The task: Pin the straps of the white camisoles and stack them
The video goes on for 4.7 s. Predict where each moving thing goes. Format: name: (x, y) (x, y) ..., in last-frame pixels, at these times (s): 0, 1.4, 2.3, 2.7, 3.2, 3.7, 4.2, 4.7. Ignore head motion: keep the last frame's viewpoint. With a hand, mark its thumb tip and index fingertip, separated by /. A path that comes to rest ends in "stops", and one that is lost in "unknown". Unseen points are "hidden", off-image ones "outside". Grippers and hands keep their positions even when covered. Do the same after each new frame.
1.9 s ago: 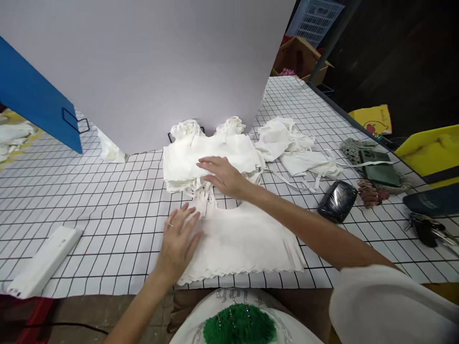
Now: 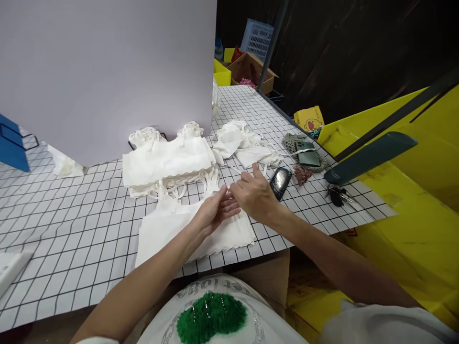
left hand: (229, 186)/(236, 196) (220, 211)/(221, 215) (207, 214)/(203, 211) (209, 210)/(210, 211) (209, 213)/(211, 214) (209, 213)/(210, 217) (210, 214)/(208, 216) (197, 213)/(198, 199)
right hand: (233, 185)/(233, 192) (226, 195)/(229, 200) (212, 198)/(212, 201) (213, 203)/(213, 207) (214, 206)/(215, 211) (213, 206)/(214, 212) (203, 180)/(212, 181) (216, 166)/(210, 164)

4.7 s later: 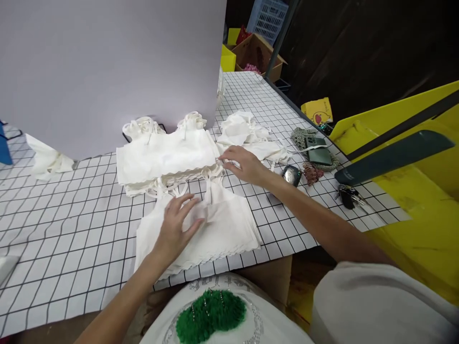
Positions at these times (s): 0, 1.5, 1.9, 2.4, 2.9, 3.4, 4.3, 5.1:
small stack of white camisoles: (199, 233) (198, 230) (198, 230) (197, 226) (190, 224) (197, 226) (158, 122) (170, 152)
left hand: (201, 217)/(202, 201) (153, 245)/(135, 247) (160, 241)/(151, 238) (156, 230)/(153, 231) unknown
right hand: (222, 165)/(215, 162) (245, 218)/(258, 214) (234, 231)/(244, 218) (230, 229)/(242, 210) (223, 214)/(229, 209) (231, 221)/(233, 213) (213, 102)/(212, 101) (202, 142)/(208, 131)

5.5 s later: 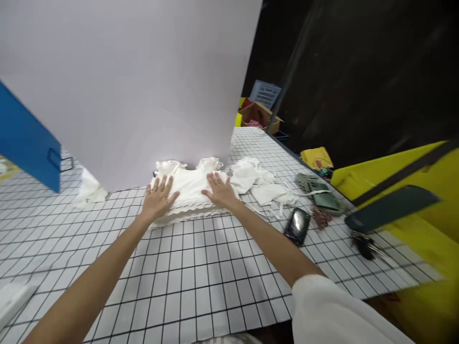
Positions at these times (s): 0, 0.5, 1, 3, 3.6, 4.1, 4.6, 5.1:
small stack of white camisoles: (191, 187) (191, 187) (191, 187) (189, 190) (143, 200) (126, 203) (121, 202) (121, 202)
large stack of white camisoles: (191, 213) (191, 213) (191, 213) (188, 213) (140, 229) (122, 233) (118, 233) (118, 233)
single white camisole: (244, 177) (245, 176) (255, 178) (249, 184) (249, 184) (249, 184) (255, 173) (251, 248)
left hand: (180, 189)/(173, 174) (180, 199)/(176, 182) (145, 206)/(141, 202) (160, 190)/(162, 193) (105, 202)/(111, 206) (91, 210)/(83, 215) (126, 205)/(127, 201) (234, 227)/(231, 221)
right hand: (202, 189)/(206, 174) (246, 180)/(247, 174) (254, 176)/(256, 173) (208, 190)/(214, 193) (164, 199)/(173, 199) (176, 199)/(186, 191) (255, 163)/(257, 168) (253, 228)/(239, 217)

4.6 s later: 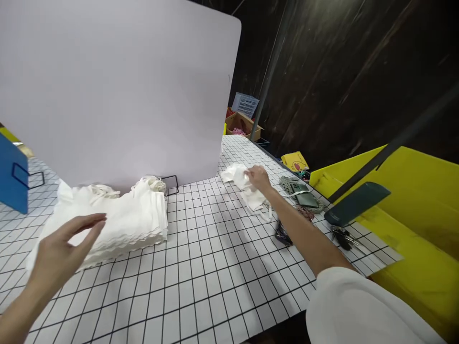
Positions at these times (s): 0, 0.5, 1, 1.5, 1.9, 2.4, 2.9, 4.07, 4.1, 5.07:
single white camisole: (244, 180) (251, 252) (218, 268) (218, 268) (226, 270) (241, 270) outside hidden hidden (214, 124)
left hand: (115, 224)/(115, 219) (231, 235)/(227, 229) (187, 267)/(181, 266) (193, 262)/(190, 267) (195, 241)/(191, 249) (194, 238)/(190, 242) (209, 239)/(200, 236) unknown
right hand: (243, 171)/(245, 175) (249, 233)/(235, 224) (231, 252)/(230, 252) (221, 248)/(218, 250) (210, 229)/(210, 227) (214, 223)/(216, 223) (276, 195)/(266, 190) unknown

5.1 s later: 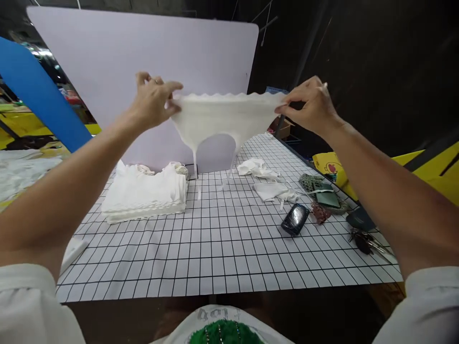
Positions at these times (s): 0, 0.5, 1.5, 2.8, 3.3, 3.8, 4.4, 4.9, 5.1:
single white camisole: (224, 116) (222, 219) (225, 260) (218, 250) (217, 252) (222, 255) stops
left hand: (179, 108)/(178, 96) (185, 223)/(188, 228) (196, 224)/(203, 225) (199, 222)/(198, 226) (198, 247)/(194, 242) (210, 244)/(208, 245) stops

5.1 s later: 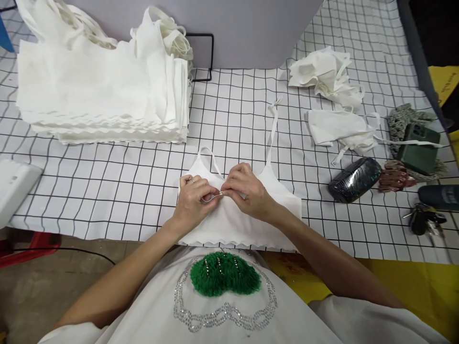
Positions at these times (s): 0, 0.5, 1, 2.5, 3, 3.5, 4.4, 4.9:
single white camisole: (237, 220) (241, 217) (239, 215) (243, 211) (236, 223) (240, 230) (245, 225) (248, 230)
left hand: (221, 192)/(216, 199) (213, 195)/(208, 195) (203, 184)/(205, 178) (270, 239)/(273, 234) (263, 189)/(255, 189) (273, 177)/(269, 183) (280, 167)/(264, 182) (284, 187)/(282, 192)
right hand: (225, 187)/(223, 196) (213, 144)/(229, 155) (270, 118)/(266, 125) (281, 216)/(270, 226) (263, 213)/(266, 219) (263, 201)/(258, 206) (287, 244)/(261, 242) (280, 261)/(262, 265)

